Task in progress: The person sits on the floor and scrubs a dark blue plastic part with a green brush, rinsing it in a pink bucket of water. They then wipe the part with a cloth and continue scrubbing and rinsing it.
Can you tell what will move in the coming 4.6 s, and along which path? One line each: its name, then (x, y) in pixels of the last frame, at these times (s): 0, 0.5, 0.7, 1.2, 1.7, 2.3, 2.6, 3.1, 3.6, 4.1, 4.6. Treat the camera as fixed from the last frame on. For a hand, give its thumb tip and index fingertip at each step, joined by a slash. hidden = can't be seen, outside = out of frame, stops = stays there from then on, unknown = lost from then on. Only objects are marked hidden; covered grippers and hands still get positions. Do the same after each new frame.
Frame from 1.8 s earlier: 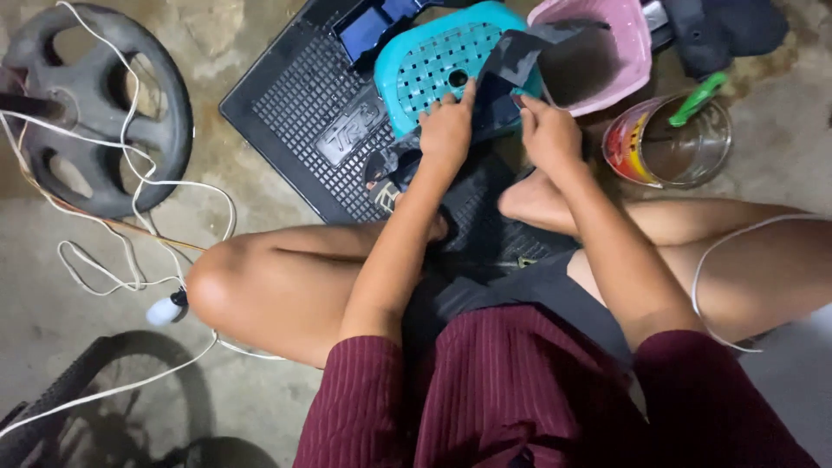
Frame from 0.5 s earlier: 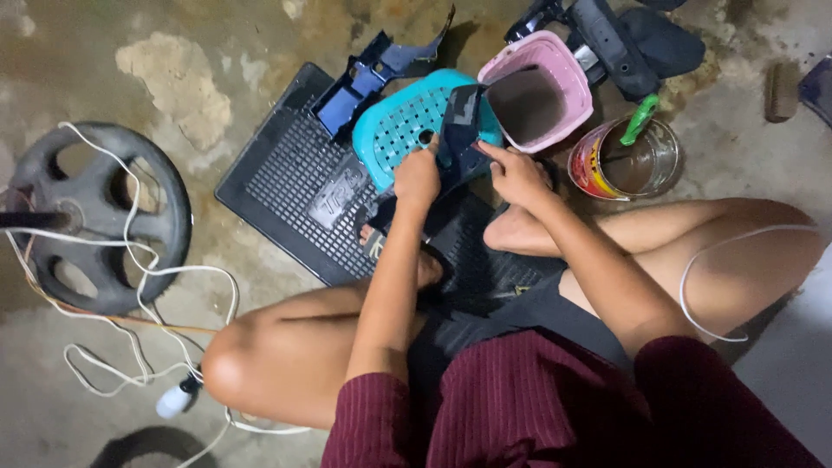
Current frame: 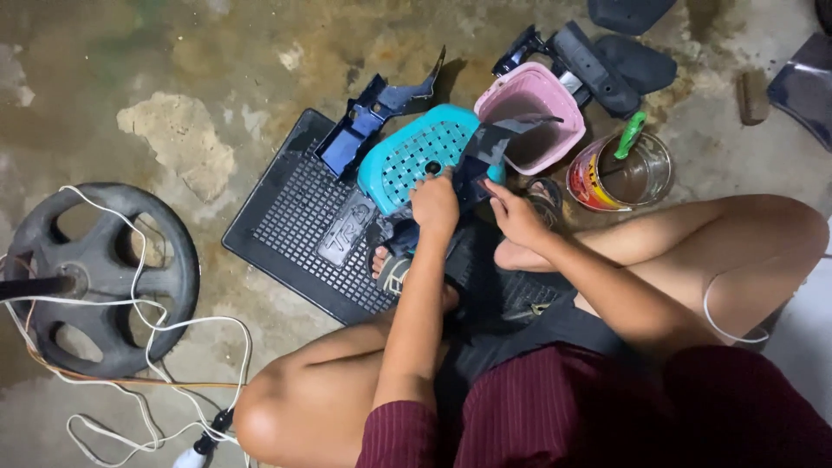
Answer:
left hand: (442, 190)/(448, 171) (444, 190)/(446, 187) (454, 198)/(451, 187) (459, 215)/(445, 191) (460, 213)/(443, 182) (449, 188)/(445, 175) (452, 204)/(444, 173) (460, 216)/(444, 166) (456, 213)/(440, 170) (456, 214)/(446, 170) (461, 213)/(450, 170)
right hand: (489, 198)/(480, 178) (490, 196)/(484, 180) (494, 204)/(490, 187) (489, 209)/(486, 192) (487, 200)/(482, 185) (486, 205)/(483, 190) (488, 202)/(484, 188) (519, 195)/(509, 179) (494, 204)/(484, 186) (498, 202)/(486, 191) (493, 200)/(479, 199)

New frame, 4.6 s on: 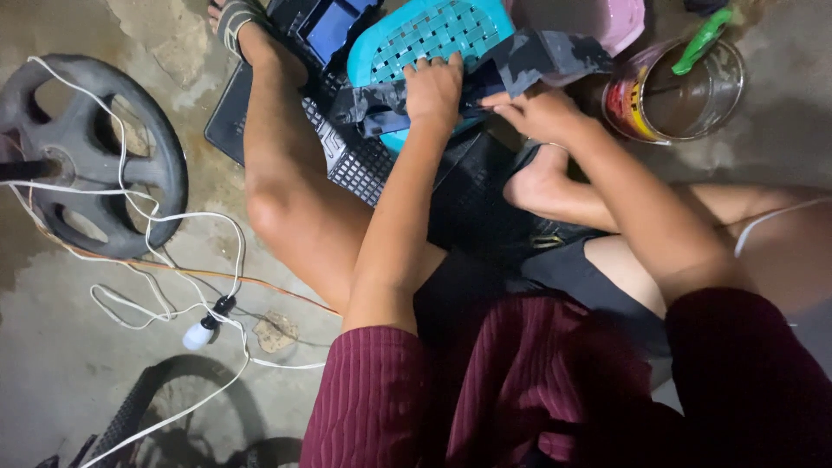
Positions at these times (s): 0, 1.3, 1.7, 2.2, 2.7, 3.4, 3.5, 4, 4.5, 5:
dark blue plastic fairing panel: (476, 82) (475, 79) (474, 76) (475, 73) (488, 70) (489, 76) (490, 71) stops
left hand: (461, 119)/(453, 61) (447, 101)/(446, 65) (465, 112)/(443, 59) (467, 112)/(444, 65) (460, 88)/(455, 57) (456, 82)/(454, 73) (457, 79)/(455, 70) (458, 81)/(454, 68) (455, 82)/(457, 72) (458, 88)/(457, 75)
right hand: (497, 107)/(482, 104) (484, 118)/(480, 88) (487, 128)/(482, 97) (532, 125)/(523, 103) (509, 96)/(502, 70) (517, 93)/(511, 76) (507, 98)/(503, 83) (500, 101)/(492, 91) (499, 101)/(494, 100) (498, 108)/(491, 104)

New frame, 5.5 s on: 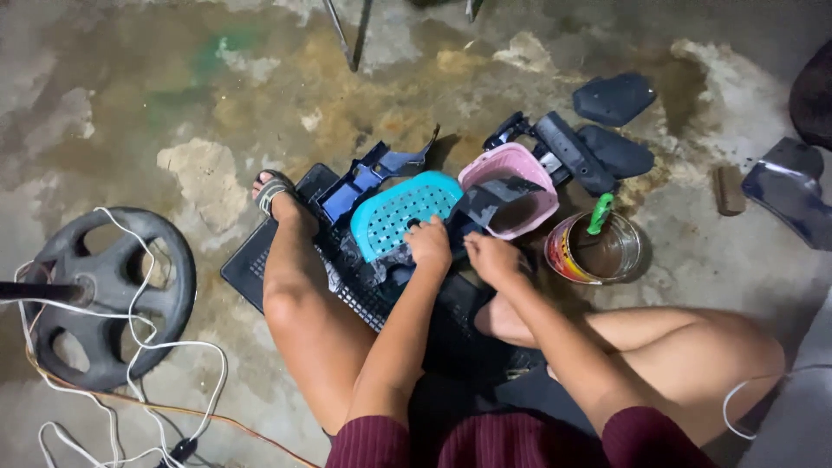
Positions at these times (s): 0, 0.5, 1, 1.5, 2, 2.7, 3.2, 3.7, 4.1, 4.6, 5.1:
dark blue plastic fairing panel: (460, 224) (459, 229) (462, 227) (446, 232) (440, 228) (444, 228) (446, 226) (448, 223) (454, 226) (449, 233) (444, 237)
left hand: (434, 235)/(433, 226) (436, 237)/(434, 228) (448, 242)/(437, 214) (399, 256)/(424, 221) (394, 256)/(422, 221) (402, 252)/(424, 218) (410, 253)/(419, 221) (413, 250)/(425, 218) (416, 250)/(431, 219) (397, 266)/(414, 233) (395, 263)/(418, 232)
right hand: (467, 243)/(465, 242) (471, 238)/(488, 235) (467, 258)/(461, 246) (458, 256)/(455, 237) (452, 250)/(445, 240) (451, 250)/(448, 238) (438, 260)/(433, 253) (456, 264)/(440, 248) (460, 266)/(445, 250) (460, 255)/(453, 238) (442, 266)/(437, 254)

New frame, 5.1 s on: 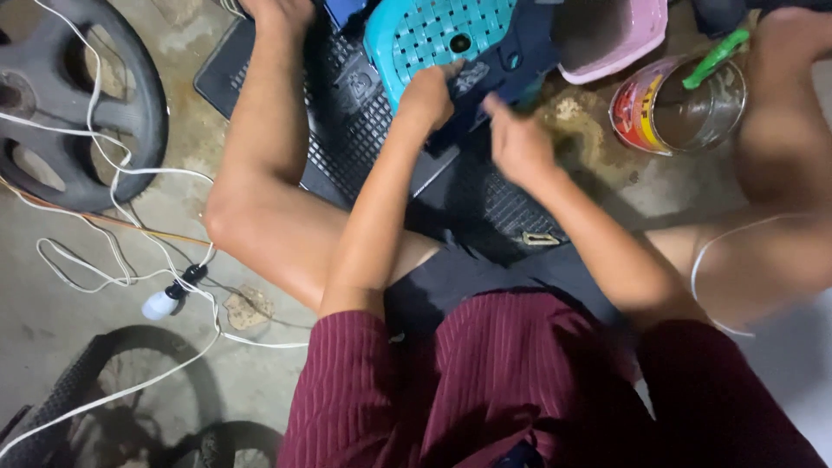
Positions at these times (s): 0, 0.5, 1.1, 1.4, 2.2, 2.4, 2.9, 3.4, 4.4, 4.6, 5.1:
dark blue plastic fairing panel: (498, 72) (496, 69) (497, 66) (498, 66) (497, 62) (493, 62) (499, 59) (497, 60) (509, 45) (505, 38) (503, 35)
left hand: (427, 102)/(461, 59) (431, 111)/(462, 69) (436, 105)/(459, 73) (438, 107)/(459, 75) (447, 104)/(457, 78) (443, 103)/(459, 78) (446, 103)/(460, 76) (453, 104)/(460, 75) (488, 69)/(485, 49) (486, 69)/(482, 40) (483, 65)/(478, 39)
right hand: (493, 116)/(486, 97) (515, 95)/(512, 73) (509, 91)/(503, 83) (526, 69)/(515, 72) (513, 70)/(510, 64) (501, 63)/(498, 57) (514, 70)/(509, 62) (513, 58)/(502, 60) (477, 128)/(492, 93) (480, 105)/(481, 61) (490, 101)/(480, 60)

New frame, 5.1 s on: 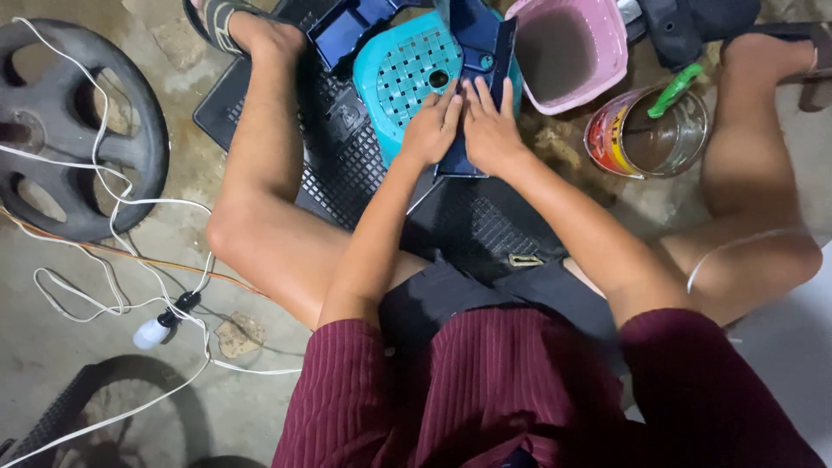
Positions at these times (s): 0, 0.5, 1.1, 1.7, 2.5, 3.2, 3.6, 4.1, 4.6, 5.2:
right hand: (469, 131)/(458, 94) (462, 162)/(459, 133) (461, 119)/(464, 81) (467, 133)/(469, 91) (480, 122)/(483, 84) (483, 153)/(487, 121) (476, 155)/(486, 132) (476, 100)/(486, 81) (472, 151)/(485, 126) (469, 135)/(486, 110)

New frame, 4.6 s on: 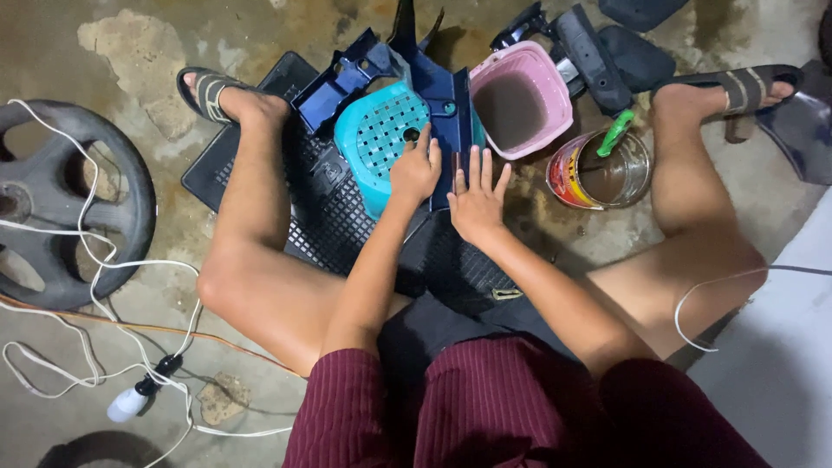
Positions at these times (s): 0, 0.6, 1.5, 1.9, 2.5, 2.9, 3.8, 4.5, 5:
dark blue plastic fairing panel: (445, 117) (443, 114) (431, 111) (431, 108) (434, 112) (436, 109) (437, 110) (432, 106) (430, 107)
right hand: (448, 192)/(458, 171) (445, 178)/(458, 156) (446, 174)/(456, 142) (448, 151)/(451, 122) (447, 137)/(449, 112) (444, 176)/(441, 152) (445, 184)/(439, 168) (442, 173)/(438, 152) (424, 146)/(422, 114)

